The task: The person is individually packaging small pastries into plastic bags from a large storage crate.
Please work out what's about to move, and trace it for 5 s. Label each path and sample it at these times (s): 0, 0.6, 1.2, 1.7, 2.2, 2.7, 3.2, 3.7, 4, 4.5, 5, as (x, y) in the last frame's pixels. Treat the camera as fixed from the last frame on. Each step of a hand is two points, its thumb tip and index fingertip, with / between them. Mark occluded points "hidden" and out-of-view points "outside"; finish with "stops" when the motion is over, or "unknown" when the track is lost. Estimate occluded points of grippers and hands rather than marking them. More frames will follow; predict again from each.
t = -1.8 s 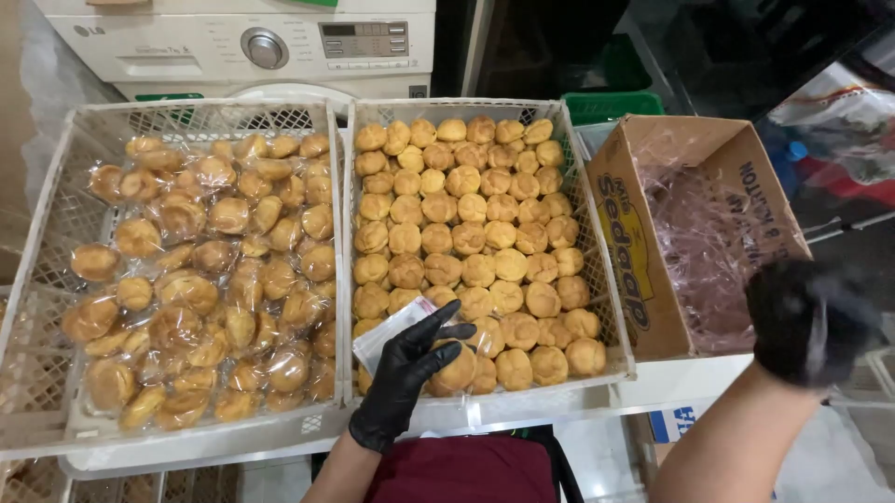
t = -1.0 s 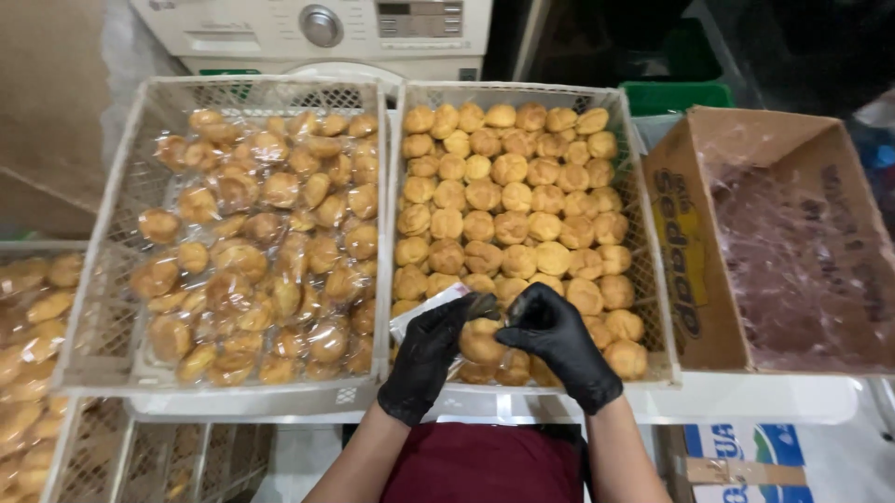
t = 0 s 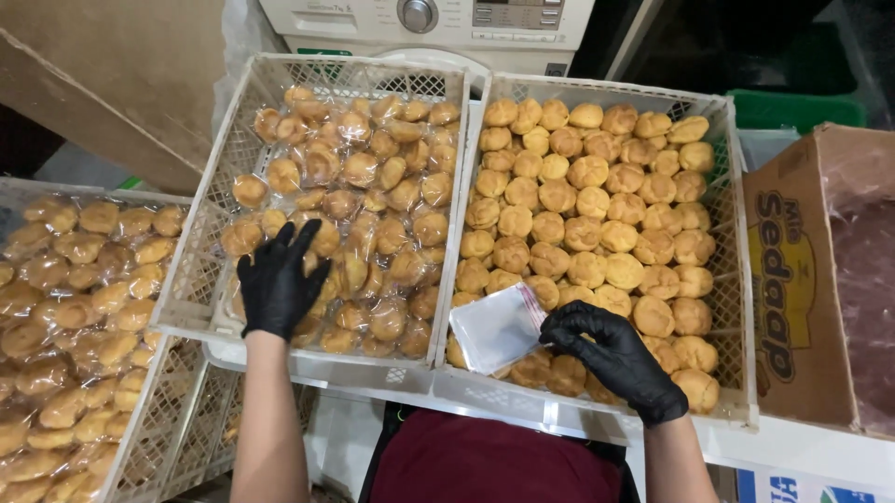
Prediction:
round golden pastry: (499, 112) (499, 112) (499, 112) (499, 112) (506, 112) (582, 221) (562, 300) (557, 333) (554, 350) (565, 383) (549, 362)
clear plastic bag: hidden hidden hidden hidden hidden (522, 333) (539, 338) (552, 338) (556, 350) (566, 377) (554, 359)
stack of clear plastic bags: (496, 328) (496, 328) (496, 328) (526, 328) (527, 327) (505, 332) (515, 312) stops
left hand: (328, 262)/(317, 222) (281, 239)/(282, 198) (339, 281)/(337, 254) (523, 323)/(513, 290) (512, 319)/(529, 296) (512, 308)/(518, 294) (547, 317)/(551, 288) (559, 339)/(556, 306) (565, 337)/(570, 305) (585, 360)/(593, 323) (560, 336)/(576, 308)
right hand: (555, 333)/(542, 340) (564, 328)/(552, 329) (574, 319)/(564, 314) (520, 140)/(531, 99) (489, 128)/(511, 96) (592, 217)/(584, 189) (581, 294)/(577, 278) (605, 316)/(578, 310) (593, 335)/(570, 322) (591, 329)/(594, 323) outside

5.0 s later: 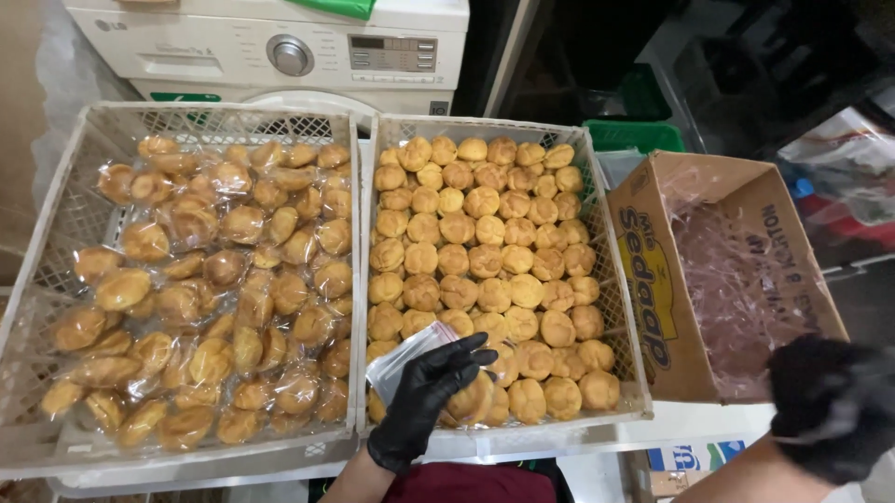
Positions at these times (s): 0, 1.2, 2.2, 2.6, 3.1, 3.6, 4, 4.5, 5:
round golden pastry: (414, 154) (414, 154) (405, 159) (402, 161) (498, 310) (494, 344) (478, 356) (472, 357) (470, 359)
clear plastic bag: hidden hidden hidden hidden (449, 369) (435, 367) (455, 377) (450, 388) (457, 386)
stack of clear plastic bags: (407, 361) (407, 361) (407, 361) (443, 378) (439, 390) (435, 356) stops
left hand: (475, 369)/(486, 337) (446, 372)/(452, 348) (428, 336)/(419, 295) (421, 345)/(432, 333) (438, 354)/(448, 344) (401, 341)/(406, 315) (460, 375)/(466, 351) (454, 378)/(444, 341) (462, 387)/(444, 345)
right hand: (805, 350)/(808, 362) (494, 387)/(477, 388) (379, 185)/(400, 166) (392, 176)/(405, 149) (491, 327)/(491, 280) (486, 358)/(491, 323) (486, 343)/(492, 332) (488, 372)/(491, 347) (492, 372)/(493, 343)

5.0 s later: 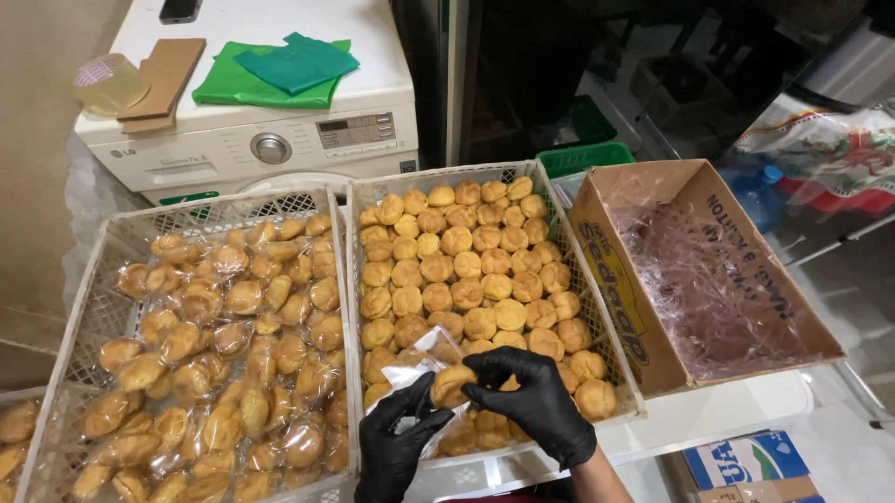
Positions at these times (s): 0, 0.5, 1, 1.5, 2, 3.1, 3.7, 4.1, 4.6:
round golden pastry: (452, 386) (441, 429) (469, 449) (468, 451) (448, 419) (408, 463) hidden hidden hidden
clear plastic bag: (441, 412) (442, 431) (471, 447) (475, 450) (457, 421) (439, 467) hidden hidden hidden
stack of clear plastic bags: (417, 377) (417, 377) (417, 377) (417, 377) (417, 377) (417, 377) (425, 408) (420, 415) (419, 390)
left hand: (450, 414)/(428, 377) (466, 429)/(455, 392) (479, 426)/(480, 392) (481, 427)/(488, 396) (449, 395)/(455, 365) (415, 413)/(420, 389) (421, 368)/(408, 328) (438, 387)/(440, 379) (425, 405)/(428, 404)
right hand: (464, 391)/(463, 363) (463, 418)/(461, 426) (485, 384)/(487, 395) (485, 400)/(490, 396) (713, 290)/(715, 295) (478, 428)/(467, 445) (460, 374)/(450, 373) (400, 237)/(407, 229) (379, 224)/(387, 194)

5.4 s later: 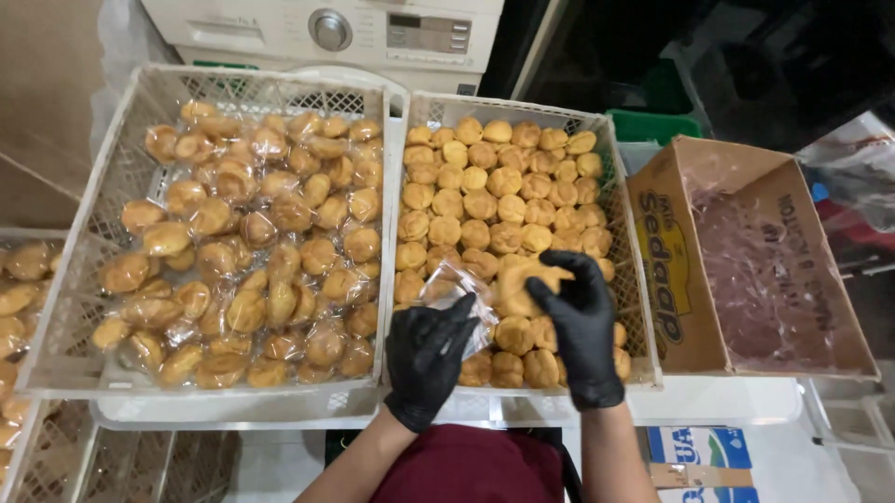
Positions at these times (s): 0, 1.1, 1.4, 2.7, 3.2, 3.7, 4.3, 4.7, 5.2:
round golden pastry: (524, 286) (499, 315) (495, 327) (507, 388) (484, 378) (475, 370) (481, 371) (472, 406) (417, 353)
clear plastic bag: (466, 319) (460, 336) (469, 348) (509, 381) (482, 376) (477, 370) (480, 369) (472, 410) (420, 358)
left hand: (471, 319)/(471, 298) (498, 339)/(485, 303) (502, 349)/(492, 309) (521, 363)/(527, 326) (494, 349)/(504, 316) (480, 335)/(493, 307) (480, 339)/(483, 318) (452, 356)/(465, 339) (390, 338)/(303, 235)
right hand: (529, 279)/(552, 256) (524, 321)/(524, 292) (521, 340)/(522, 314) (556, 320)/(561, 318) (826, 276)/(836, 262) (833, 360)/(858, 369) (499, 371)/(522, 348) (529, 387)/(510, 393) (838, 282)/(847, 260)

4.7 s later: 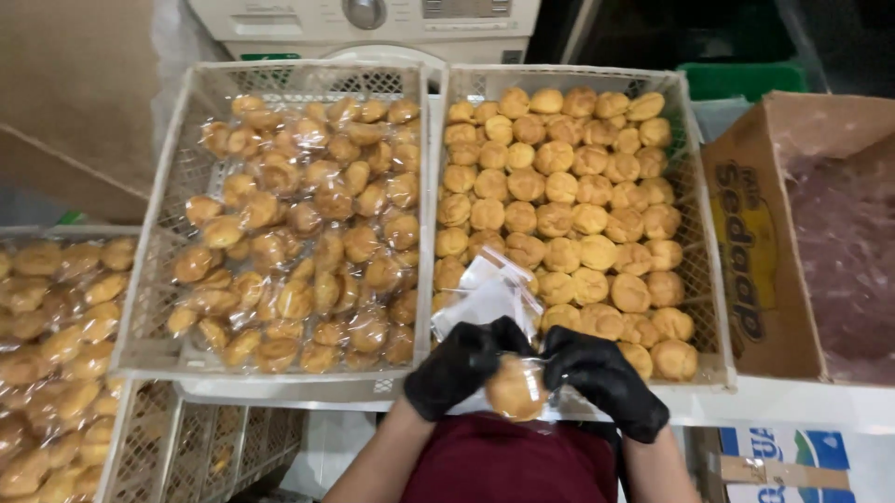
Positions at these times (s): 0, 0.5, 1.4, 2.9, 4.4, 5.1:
round golden pastry: (516, 388) (462, 336) (364, 242) stops
round golden pastry: (460, 112) (460, 112) (460, 112) (460, 112) (550, 286) (538, 308)
clear plastic bag: (517, 391) (462, 338) (364, 242) stops
left hand: (491, 341)/(505, 323) (426, 321)/(334, 221) (476, 281)/(487, 249) (495, 302)/(490, 303) (525, 312)/(513, 277) (538, 334)/(529, 287)
right hand: (571, 378)/(552, 381) outside outside (517, 143)/(519, 136) (549, 301)/(559, 270) (540, 321)/(542, 288)

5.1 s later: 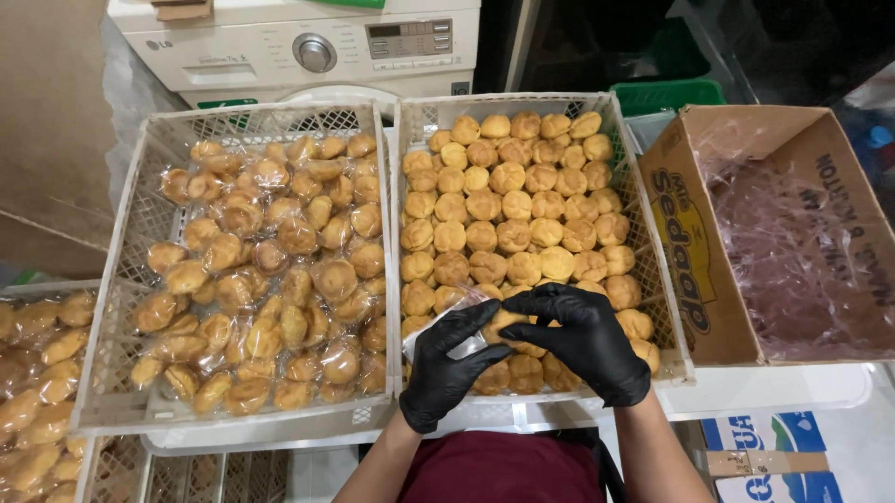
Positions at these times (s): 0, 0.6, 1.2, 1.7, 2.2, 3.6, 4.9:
round golden pastry: (503, 326) (483, 347) (512, 370) (508, 366) (500, 358) hidden hidden
round golden pastry: (417, 162) (417, 162) (417, 162) (417, 162) (417, 162) (416, 160) (523, 310)
clear plastic bag: (478, 341) (482, 347) (516, 364) (513, 363) (505, 355) hidden hidden
clear plastic bag: hidden hidden hidden hidden hidden (480, 336) (492, 317)
left hand: (508, 351)/(494, 306) (502, 348)/(491, 312) (520, 357)/(515, 309) (513, 349)/(513, 306) (489, 330)/(493, 304) (459, 321)/(445, 299) (501, 322)/(506, 302)
right hand: (506, 337)/(504, 306) (513, 347)/(486, 326) (511, 315)/(521, 312) (810, 262)/(815, 241) (551, 364)/(556, 346) (415, 165)/(415, 143) (529, 280)/(534, 281)

